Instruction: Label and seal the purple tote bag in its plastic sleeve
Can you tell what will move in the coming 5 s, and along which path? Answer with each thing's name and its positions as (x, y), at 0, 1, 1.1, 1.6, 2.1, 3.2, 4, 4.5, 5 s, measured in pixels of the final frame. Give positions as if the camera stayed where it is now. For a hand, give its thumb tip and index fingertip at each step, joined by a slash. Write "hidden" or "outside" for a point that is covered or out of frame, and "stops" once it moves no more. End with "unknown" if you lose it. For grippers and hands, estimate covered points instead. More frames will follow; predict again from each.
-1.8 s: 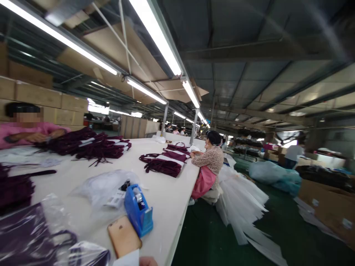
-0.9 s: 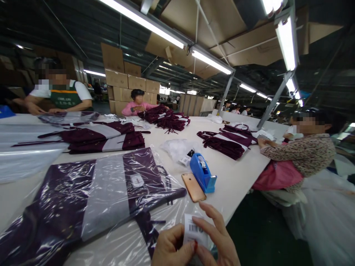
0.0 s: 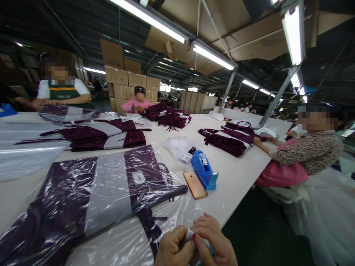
white barcode sticker: (190, 234) (244, 244) (249, 251) (231, 241) (215, 232) hidden hidden hidden hidden
white backing strip of barcode labels: (192, 242) hidden hidden (184, 236) (192, 219) (203, 216) (202, 215) (201, 208) (200, 205)
right hand: (197, 237)/(190, 237) (247, 231)/(212, 215) (255, 236)/(212, 218) (218, 223)/(204, 217) (210, 217)/(195, 213) (219, 194)/(211, 195) (218, 194)/(214, 193) (217, 193)/(213, 191) (216, 191)/(212, 190)

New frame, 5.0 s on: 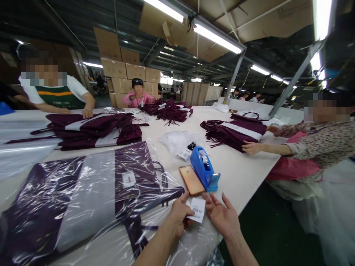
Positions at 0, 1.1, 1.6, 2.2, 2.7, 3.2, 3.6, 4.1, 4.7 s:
white barcode sticker: hidden hidden (215, 209) outside outside outside outside outside outside
white backing strip of barcode labels: (197, 210) (198, 202) (200, 206) stops
left hand: (194, 214)/(187, 193) (192, 205)/(190, 196) (185, 219)/(187, 214) (133, 247)/(139, 259) outside outside outside outside outside
right hand: (216, 194)/(211, 193) (213, 181)/(209, 187) (216, 202)/(207, 208) outside/(165, 234) outside/(147, 248) outside/(151, 244) outside/(151, 241) outside/(156, 244) outside/(127, 252)

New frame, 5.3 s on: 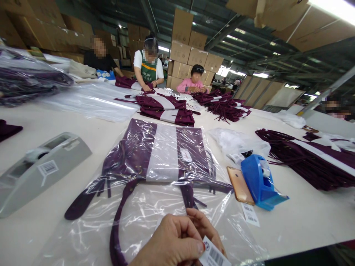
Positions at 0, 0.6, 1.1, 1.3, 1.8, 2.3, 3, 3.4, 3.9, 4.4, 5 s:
white barcode sticker: (214, 256) (211, 251) (196, 222) (164, 171) (132, 121) (142, 112) (148, 123) (149, 124) (149, 127) stops
left hand: (204, 247)/(197, 248) (200, 243)/(193, 246) (189, 226)/(183, 229) (160, 171)/(156, 178) (129, 125)/(127, 126) (141, 118)/(140, 119) (146, 130)/(146, 129) (146, 132)/(147, 131) (145, 132)/(147, 133) (148, 136)/(153, 134) (144, 142)/(153, 136)
right hand: (204, 247)/(189, 212) (197, 242)/(188, 213) (190, 231)/(185, 217) unknown

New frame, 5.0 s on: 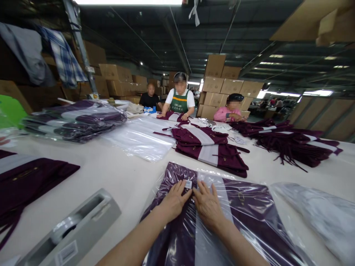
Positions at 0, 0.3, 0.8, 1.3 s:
left hand: (178, 198)/(190, 188) (151, 251)/(165, 226) outside outside
right hand: (194, 195)/(191, 187) outside outside unknown

